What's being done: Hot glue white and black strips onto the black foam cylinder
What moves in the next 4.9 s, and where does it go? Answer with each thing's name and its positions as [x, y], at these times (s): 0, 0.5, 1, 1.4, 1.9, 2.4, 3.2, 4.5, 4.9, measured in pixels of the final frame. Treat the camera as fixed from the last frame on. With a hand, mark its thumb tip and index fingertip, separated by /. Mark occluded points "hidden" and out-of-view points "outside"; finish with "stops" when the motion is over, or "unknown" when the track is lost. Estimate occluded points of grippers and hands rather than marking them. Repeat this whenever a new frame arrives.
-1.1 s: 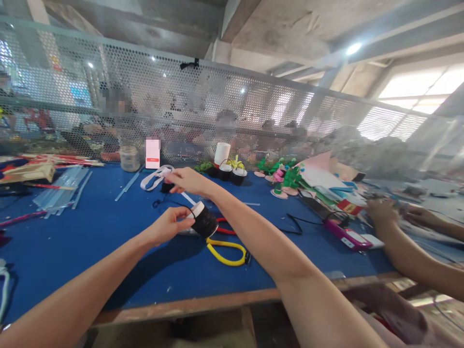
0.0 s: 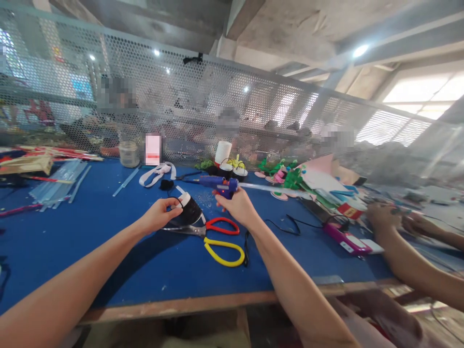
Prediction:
blue-purple hot glue gun: [221, 185] [214, 204] [211, 207] [211, 207] [217, 202] [217, 202] [216, 201] [227, 188] [220, 202]
left hand: [184, 209]/[180, 213] [183, 208]/[181, 213] [184, 208]/[180, 213] [184, 209]/[186, 208] [181, 209]/[180, 211] [181, 209]/[179, 212] [181, 209]/[179, 212] [182, 209]/[185, 205] [185, 213]/[191, 210]
right hand: [216, 195]/[216, 194] [209, 210]/[213, 214] [208, 213]/[209, 210] [208, 212]/[210, 211] [211, 209]/[215, 215] [213, 208]/[219, 216] [212, 208]/[216, 214] [222, 193]/[227, 201] [220, 197]/[223, 201]

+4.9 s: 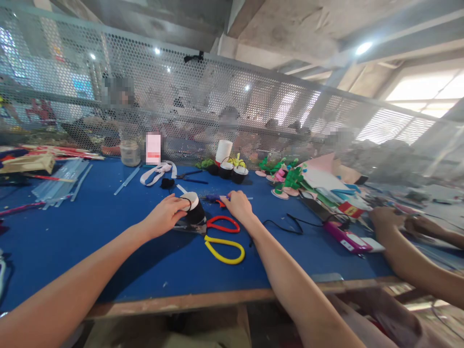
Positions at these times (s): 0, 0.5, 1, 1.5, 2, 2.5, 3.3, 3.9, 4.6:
black foam cylinder with white trim: [194, 209] [197, 213] [199, 213] [196, 215] [197, 215] [199, 215] [195, 220] [195, 218] [197, 212]
left hand: [185, 212]/[191, 209] [185, 214]/[196, 212] [191, 211]/[197, 203] [190, 211]/[197, 202] [191, 212]/[199, 202] [191, 212]/[200, 201] [197, 216]/[197, 214] [194, 214]/[191, 217] [194, 210]/[189, 214]
right hand: [221, 196]/[223, 199] [189, 196]/[187, 204] [206, 190]/[206, 193] [208, 191]/[209, 194] [207, 192]/[208, 197] [206, 192]/[208, 200] [198, 201]/[197, 204] [200, 199]/[200, 203] [202, 195]/[203, 198]

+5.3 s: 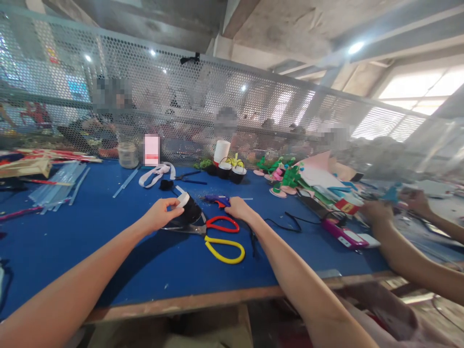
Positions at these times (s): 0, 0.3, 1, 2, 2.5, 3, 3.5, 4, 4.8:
blue-purple hot glue gun: [221, 202] [224, 182] [219, 182] [211, 203] [209, 204] [214, 199] [213, 201] [216, 196] [209, 205]
left hand: [184, 209]/[180, 214] [183, 208]/[180, 214] [190, 215]/[193, 212] [185, 206]/[182, 211] stops
right hand: [226, 209]/[226, 210] [224, 195]/[225, 188] [208, 191]/[202, 187] [206, 211]/[207, 216] [206, 212]/[204, 210] [209, 209]/[212, 214] [209, 208]/[213, 216] [210, 206]/[214, 215] [205, 212]/[209, 219]

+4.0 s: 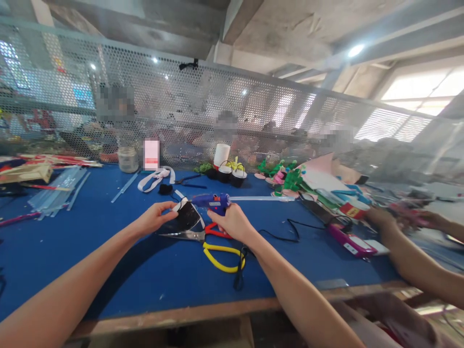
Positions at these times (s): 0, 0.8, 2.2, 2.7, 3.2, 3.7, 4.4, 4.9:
black foam cylinder with white trim: [186, 214] [186, 215] [187, 214] [188, 215] [191, 219] [192, 222] [190, 225] [189, 227]
blue-purple hot glue gun: [215, 202] [207, 211] [225, 192] [219, 204] hidden hidden hidden hidden
left hand: [180, 213]/[180, 215] [181, 212]/[178, 218] [180, 213]/[181, 214] [181, 215]/[183, 212] [184, 219]/[190, 218] [183, 218]/[188, 217] [181, 220]/[183, 221] [180, 221]/[183, 224]
right hand: [208, 212]/[213, 221] [204, 219]/[207, 225] [219, 198]/[222, 203] [222, 202]/[225, 207] [196, 205]/[189, 205] [204, 201]/[201, 203] [204, 207]/[204, 209] [201, 211]/[196, 210]

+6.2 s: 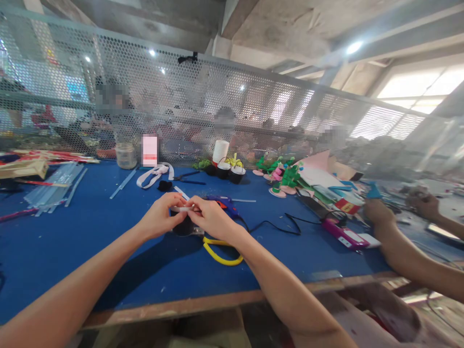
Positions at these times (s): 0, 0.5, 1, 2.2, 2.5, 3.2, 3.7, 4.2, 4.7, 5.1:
black foam cylinder with white trim: [183, 221] [184, 208] stops
blue-purple hot glue gun: [227, 205] [227, 205] [221, 200] [207, 199] [204, 203] [204, 204] [205, 204] [207, 201] stops
left hand: [186, 212]/[189, 209] [182, 202]/[180, 202] [178, 205]/[176, 207] [176, 203]/[174, 207] [175, 204]/[173, 209] [177, 203]/[174, 208] [176, 204]/[173, 209] stops
right hand: [191, 211]/[186, 213] [220, 188]/[220, 185] [224, 206]/[225, 206] [204, 209]/[204, 212] [201, 210]/[199, 213] [201, 211]/[199, 211] [202, 210]/[199, 210] [203, 209]/[202, 212] stops

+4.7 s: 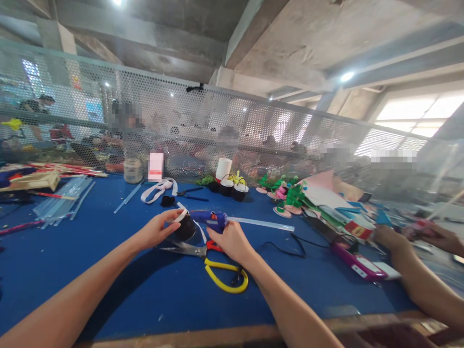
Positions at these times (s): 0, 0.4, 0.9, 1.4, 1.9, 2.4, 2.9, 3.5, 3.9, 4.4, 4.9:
black foam cylinder with white trim: [184, 226] [184, 226] [184, 227] [184, 227] [185, 227] [183, 226] [185, 228] [190, 233] [192, 239] [193, 243] [191, 247]
blue-purple hot glue gun: [213, 218] [214, 217] [212, 219] [213, 221] [215, 212] [223, 209] [229, 222] hidden hidden hidden hidden
left hand: [181, 222]/[182, 222] [181, 224]/[180, 225] [181, 223]/[178, 226] [181, 222]/[177, 226] [181, 223]/[185, 215] [180, 225]/[178, 226] [181, 225]/[187, 215] [186, 228]/[192, 221] [187, 230]/[181, 234] [184, 235]/[179, 236] [181, 237]/[177, 236]
right hand: [209, 226]/[207, 229] [210, 225]/[208, 231] [209, 227]/[208, 232] [209, 229]/[209, 234] [210, 221]/[214, 229] [224, 207]/[226, 220] [194, 220]/[192, 221] [202, 218]/[202, 220] [205, 220]/[203, 220] [203, 221]/[196, 220] [204, 227]/[198, 225]

